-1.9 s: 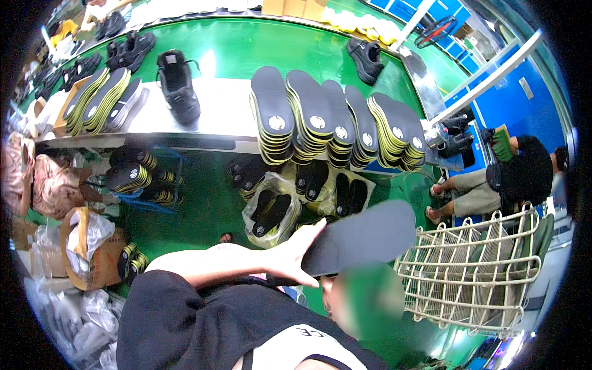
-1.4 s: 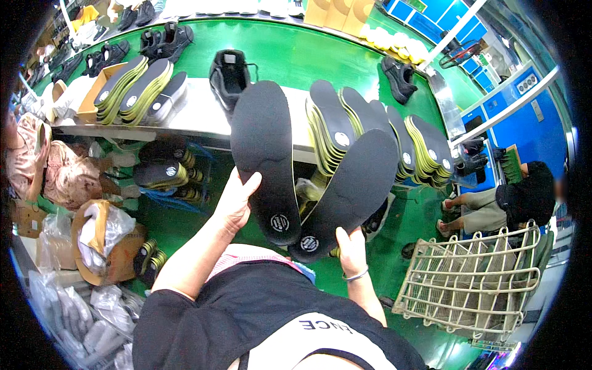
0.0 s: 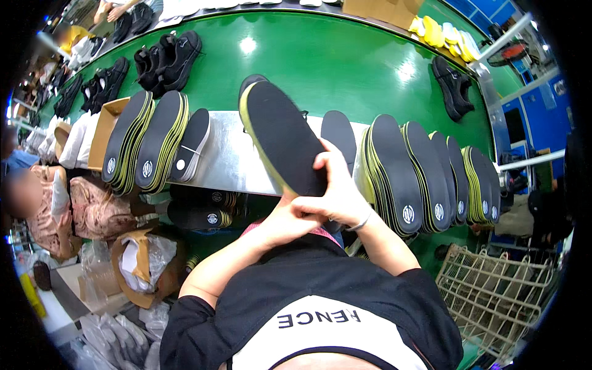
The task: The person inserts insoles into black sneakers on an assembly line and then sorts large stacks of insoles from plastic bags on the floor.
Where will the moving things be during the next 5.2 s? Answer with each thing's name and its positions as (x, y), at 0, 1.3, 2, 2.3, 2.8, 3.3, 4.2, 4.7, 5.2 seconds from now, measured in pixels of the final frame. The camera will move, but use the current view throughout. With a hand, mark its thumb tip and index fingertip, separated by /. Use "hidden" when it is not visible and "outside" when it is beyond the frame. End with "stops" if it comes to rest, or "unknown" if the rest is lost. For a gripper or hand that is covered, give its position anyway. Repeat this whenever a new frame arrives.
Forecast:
black sneaker: (250, 85) (258, 120) (263, 122) (267, 126) (268, 126) (265, 127) (257, 128) (248, 116) (255, 126)
black insole with yellow underside: (285, 139) (297, 174) (286, 143) (289, 142) (288, 140) (287, 153) (247, 153) stops
black insole with yellow underside: (339, 143) (339, 143) (339, 143) (339, 143) (339, 143) (339, 143) (339, 158) (329, 136) (442, 169)
left hand: (324, 218)/(313, 169) (271, 102)/(266, 102) (273, 104)/(267, 103) (273, 104)/(268, 102) (271, 104)/(267, 102) (272, 105)/(267, 103) (242, 101)/(243, 94) (249, 122)/(239, 95) (236, 119)/(233, 99)
right hand: (300, 206)/(317, 166) (270, 147)/(280, 138) (286, 155)/(292, 154) (287, 157)/(292, 158) (294, 163)/(299, 158) (300, 183)/(303, 174) (313, 188)/(338, 180) (330, 177)/(348, 167) (427, 192)/(447, 190)

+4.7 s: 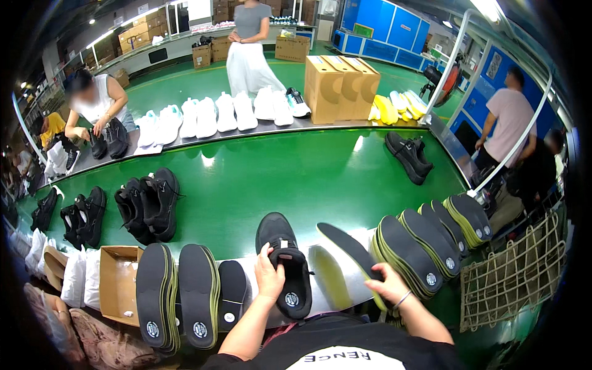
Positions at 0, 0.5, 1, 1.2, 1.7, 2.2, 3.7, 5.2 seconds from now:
black sneaker: (284, 262) (287, 267) (274, 268) (275, 264) (277, 268) (280, 268) (263, 263) (263, 263)
black sneaker: (409, 156) (409, 156) (409, 156) (409, 156) (409, 156) (388, 168) (350, 248) (340, 251)
black insole with yellow underside: (353, 254) (439, 233) (429, 233) stops
left hand: (280, 264)/(266, 244) (268, 265)/(259, 247) (250, 272)/(233, 261) (258, 270)/(240, 261) (260, 273)/(245, 266) (262, 271)/(253, 262) (348, 257)/(351, 228) (328, 233)/(322, 222)
right hand: (367, 284)/(373, 270) (434, 254)/(446, 243) (420, 187)/(424, 181) (422, 179)/(428, 165) (421, 181)/(420, 165) (388, 171)/(391, 167) (352, 255)/(353, 232) (376, 243)/(380, 232)

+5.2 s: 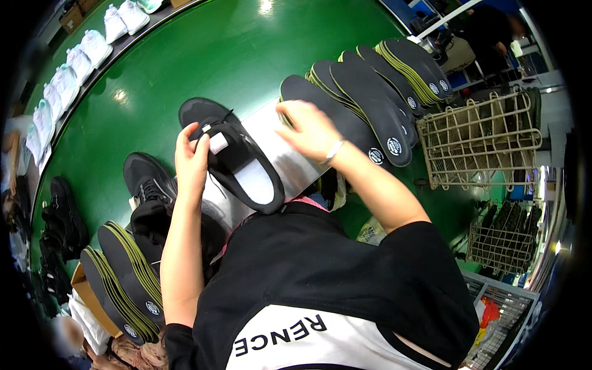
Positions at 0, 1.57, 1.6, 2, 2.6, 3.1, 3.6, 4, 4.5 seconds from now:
black sneaker: (231, 155) (203, 180) (203, 180) (203, 180) (203, 180) (203, 180) (204, 154) (208, 163) (210, 163)
black insole with yellow underside: (372, 109) (249, 127) (249, 127) (251, 128) (242, 147) (266, 136) (282, 135) (263, 135) (282, 147)
left hand: (206, 136)/(198, 124) (192, 144)/(207, 129) (192, 143)/(208, 129) (189, 144)/(209, 134) (242, 187)/(228, 119) (280, 153)/(250, 112) (245, 117)/(234, 116) (246, 121)/(236, 121) (249, 121)/(239, 122)
right hand: (277, 128)/(281, 108) (294, 183)/(299, 153) (294, 183)/(299, 154) (296, 186)/(302, 156) (282, 193)/(283, 183) (281, 170)/(273, 152) (281, 162)/(288, 144) (261, 155)/(271, 144) (311, 168)/(321, 156)

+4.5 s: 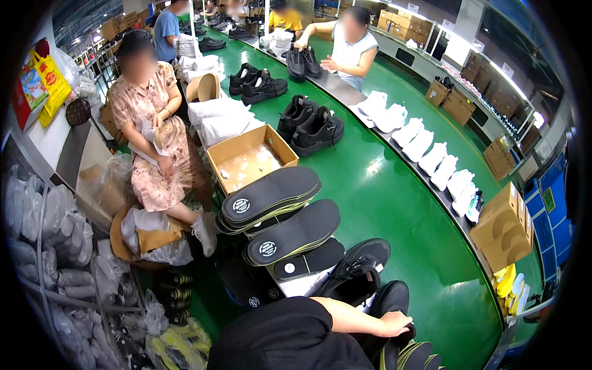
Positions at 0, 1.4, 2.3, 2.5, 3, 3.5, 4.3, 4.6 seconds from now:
black sneaker: (387, 313) (387, 312) (389, 314) (388, 314) (389, 312) (390, 311) (390, 320) (384, 325)
left hand: (409, 330)/(406, 324) (407, 331)/(406, 323) (407, 331)/(407, 322) (410, 330)/(407, 322) (407, 333)/(405, 324) (407, 330)/(407, 321) (410, 333)/(406, 327) (400, 320)/(395, 316)
right hand: outside (374, 357)/(381, 350) (366, 367)/(377, 355) (384, 348)/(385, 345) (378, 325)/(378, 323) (379, 326)/(378, 325) (385, 351)/(387, 347) (402, 322)/(404, 318)

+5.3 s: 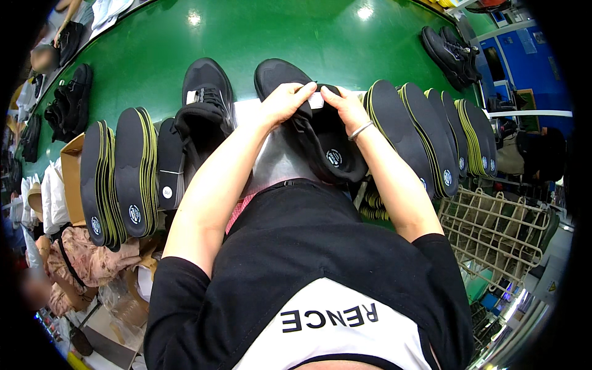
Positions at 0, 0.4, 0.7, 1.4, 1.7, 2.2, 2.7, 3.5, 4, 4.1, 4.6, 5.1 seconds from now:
black sneaker: (205, 116) (205, 116) (205, 116) (220, 129) (221, 130) (229, 129) (237, 129) (202, 100) (166, 49) (159, 65) stops
black sneaker: (310, 120) (310, 119) (315, 119) (302, 109) (302, 109) (301, 107) (293, 111) (256, 115) (199, 46) stops
black sneaker: (444, 58) (444, 58) (444, 58) (444, 58) (444, 58) (444, 58) (444, 58) (444, 58) (444, 58) (444, 58) (444, 58) (444, 45)
black insole with yellow underside: hidden hidden hidden (224, 161) (225, 161) (235, 161) (247, 160) hidden hidden hidden hidden hidden
black insole with yellow underside: (329, 148) (329, 147) (336, 155) (316, 147) (316, 147) (315, 147) (305, 147) hidden hidden hidden hidden hidden
left hand: (316, 86)/(313, 98) (316, 90)/(312, 92) (221, 133)/(199, 112) (203, 90)/(200, 96) (203, 90)/(204, 95) unknown
right hand: (323, 89)/(317, 92) (322, 88)/(316, 90) (340, 130)/(345, 103) (321, 115)/(320, 102) (322, 117)/(321, 105) (321, 115)/(320, 104) (316, 121)/(317, 104) (302, 132)/(303, 119) (410, 90)/(403, 84) (420, 78)/(415, 76) (444, 75)/(454, 67) (441, 65)/(449, 66)

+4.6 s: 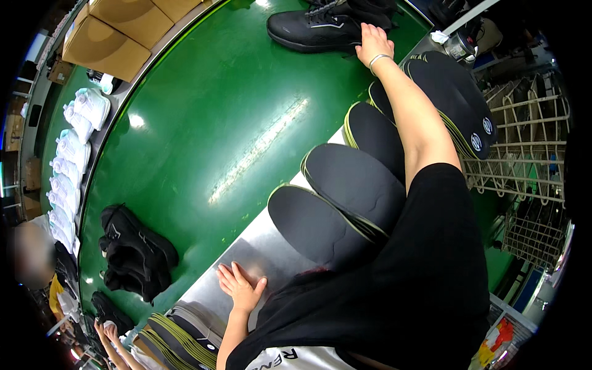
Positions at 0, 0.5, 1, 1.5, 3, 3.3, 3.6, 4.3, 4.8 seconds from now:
black sneaker: (319, 31) (325, 18) (271, 48) (211, 288) (219, 294) (214, 306) (218, 300) stops
left hand: (264, 282)/(230, 264) (266, 289)/(228, 271) (268, 280)/(234, 264) (213, 274)/(181, 270) (195, 277)/(190, 264) (240, 302)/(206, 299) (217, 322)/(205, 314) (200, 352)/(185, 352) (178, 363)/(176, 365)
right hand: (359, 47)/(364, 25) (346, 36)/(357, 27) (280, 53)/(294, 43) (252, 291)/(245, 286) (198, 270)/(204, 267) (221, 281)/(209, 261) (230, 276)/(202, 269) stops

